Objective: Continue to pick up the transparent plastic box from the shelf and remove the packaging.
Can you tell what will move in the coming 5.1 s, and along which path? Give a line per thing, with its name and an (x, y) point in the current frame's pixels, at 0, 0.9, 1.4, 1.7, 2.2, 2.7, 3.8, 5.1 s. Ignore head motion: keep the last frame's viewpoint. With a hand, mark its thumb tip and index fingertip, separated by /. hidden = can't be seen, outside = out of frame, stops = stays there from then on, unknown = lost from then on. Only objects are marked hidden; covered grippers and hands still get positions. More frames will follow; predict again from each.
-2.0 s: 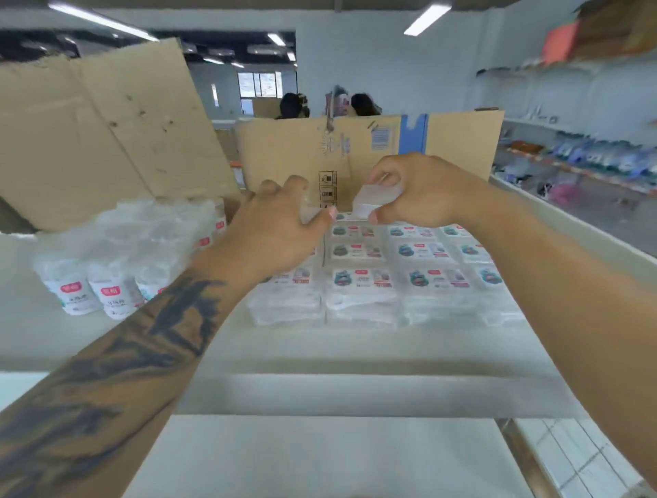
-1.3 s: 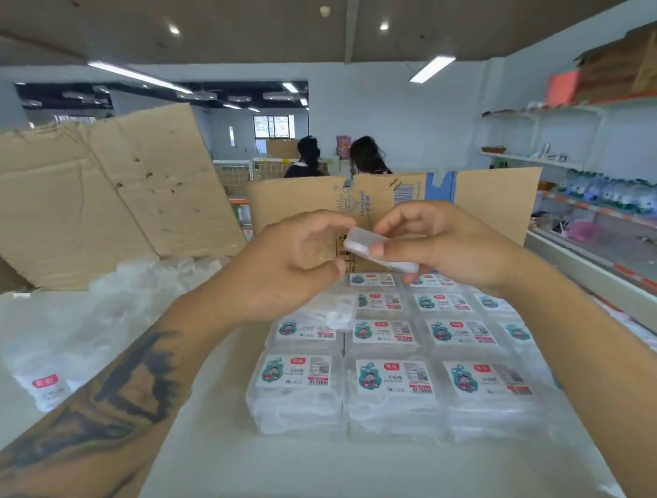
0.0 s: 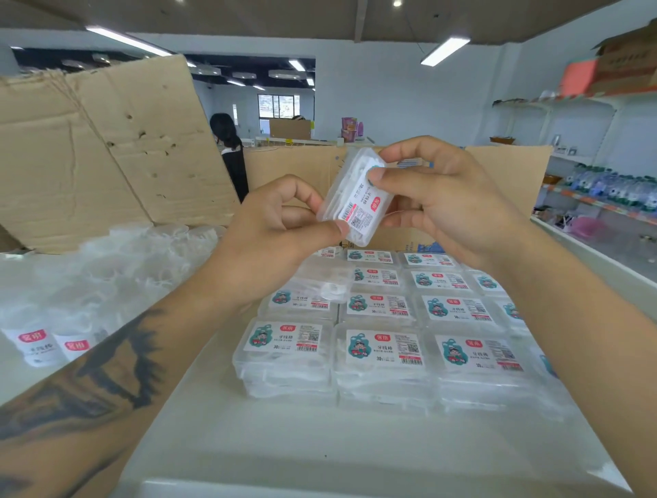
transparent plastic floss box: (357, 196) (328, 199) (311, 241) (321, 246) stops
transparent plastic floss box: (321, 278) (317, 278) (303, 287) (306, 280) (332, 242) (342, 205) (384, 248) (375, 249)
left hand: (349, 232)/(324, 219) (329, 300)/(335, 246) (295, 318)/(313, 268) (301, 300)/(313, 262) (303, 231)/(318, 241) (311, 200)/(322, 200) (365, 279)/(363, 225) (347, 276)/(328, 235)
right hand: (373, 181)/(379, 166) (329, 224)/(330, 185) (311, 252)/(309, 234) (323, 236)/(312, 223) (349, 266)/(343, 237) (370, 222)/(379, 200) (381, 287)/(367, 226) (388, 258)/(373, 241)

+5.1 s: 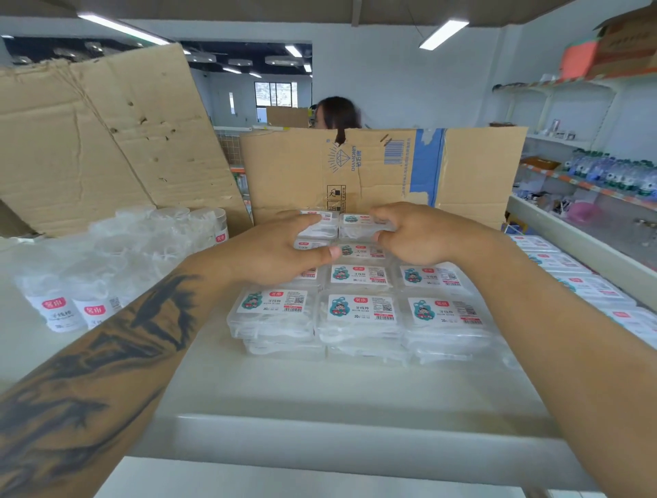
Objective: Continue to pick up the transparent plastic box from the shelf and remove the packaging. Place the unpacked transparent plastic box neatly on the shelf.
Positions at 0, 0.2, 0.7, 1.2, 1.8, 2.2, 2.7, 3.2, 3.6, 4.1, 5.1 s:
left hand: (338, 250)/(321, 214) (343, 249)/(329, 219) (360, 320)/(352, 273) (367, 317)/(357, 278) (170, 440)/(194, 364) outside outside outside outside outside outside
right hand: (377, 235)/(364, 220) (412, 206)/(396, 185) (476, 322)/(465, 280) (477, 327)/(464, 292) (241, 451)/(285, 356) outside outside outside outside outside outside

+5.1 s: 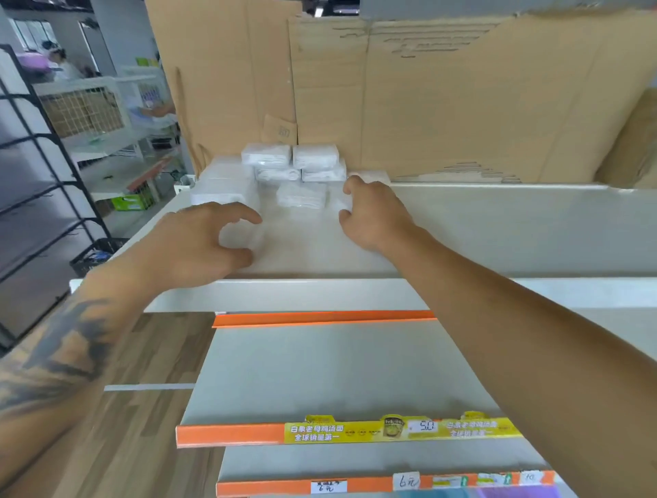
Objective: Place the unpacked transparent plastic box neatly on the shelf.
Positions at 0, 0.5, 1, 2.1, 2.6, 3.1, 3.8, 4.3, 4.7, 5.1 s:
transparent plastic floss box: (344, 200) (532, 273) outside outside outside outside outside outside outside outside
transparent plastic floss box: (239, 236) (499, 311) outside outside outside outside outside outside stops
left hand: (259, 253)/(261, 221) (519, 333)/(480, 265) outside outside outside outside outside outside outside outside
right hand: (345, 211)/(349, 194) (551, 304)/(542, 254) outside outside outside outside outside outside outside outside

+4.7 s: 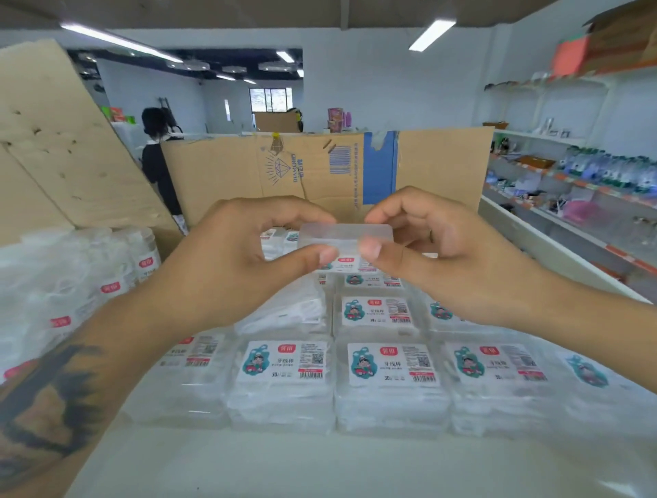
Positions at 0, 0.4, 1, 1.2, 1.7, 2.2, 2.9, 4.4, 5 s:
transparent plastic floss box: (346, 244) (353, 223) (360, 241) (380, 234) (373, 246) stops
transparent plastic floss box: (287, 311) (287, 311) (287, 311) (287, 311) (269, 299) (285, 288) (327, 257) (379, 254) (441, 251)
left hand: (333, 252)/(339, 228) (318, 225)/(317, 187) (343, 279)/(337, 215) (330, 301)/(324, 219) (325, 329)/(330, 250) (319, 309)/(318, 255) (307, 237)/(314, 223) (365, 301)/(352, 220) (355, 343)/(355, 280)
right hand: (363, 250)/(366, 238) (377, 237)/(374, 214) (368, 278)/(363, 224) (381, 256)/(379, 219) (377, 259)/(373, 237) (390, 244)/(385, 234) (370, 257)/(361, 226) (395, 295)/(369, 231) (444, 262)/(434, 239)

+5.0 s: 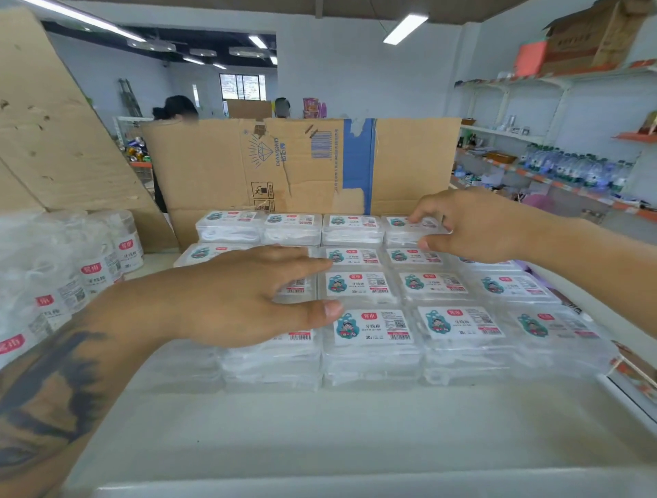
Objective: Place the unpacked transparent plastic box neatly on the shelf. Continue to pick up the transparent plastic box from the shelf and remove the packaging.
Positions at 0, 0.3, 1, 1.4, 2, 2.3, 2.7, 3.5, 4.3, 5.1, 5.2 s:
left hand: (341, 304)/(338, 256) (352, 276)/(345, 243) (378, 263)/(342, 227) (346, 272)/(321, 237) unknown
right hand: (418, 241)/(409, 220) (416, 240)/(403, 220) (392, 249)/(377, 219) (385, 231)/(380, 203) unknown

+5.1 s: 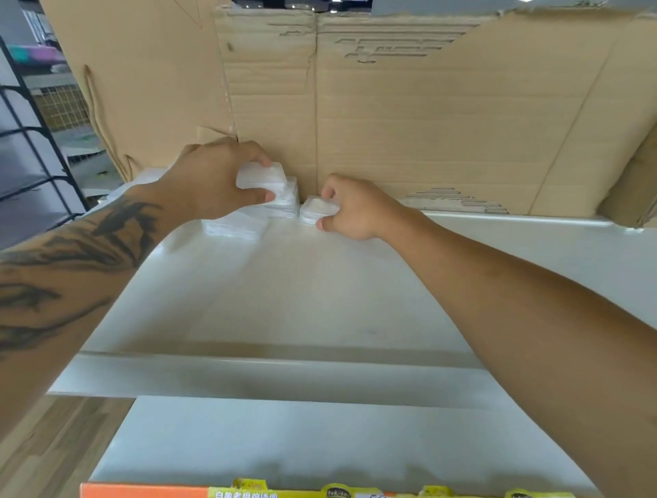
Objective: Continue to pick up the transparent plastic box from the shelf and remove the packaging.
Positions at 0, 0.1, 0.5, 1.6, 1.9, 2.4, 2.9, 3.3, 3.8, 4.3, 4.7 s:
transparent plastic floss box: (319, 211) (325, 205) (503, 281) outside outside outside outside outside outside outside outside
transparent plastic floss box: (261, 178) (262, 175) (400, 298) outside outside outside outside outside outside outside outside
left hand: (272, 195)/(266, 164) (276, 194)/(267, 159) (417, 328)/(399, 265) outside outside outside outside outside outside outside outside
right hand: (319, 222)/(327, 197) (324, 220)/(333, 194) (505, 325)/(508, 261) outside outside outside outside outside outside outside outside

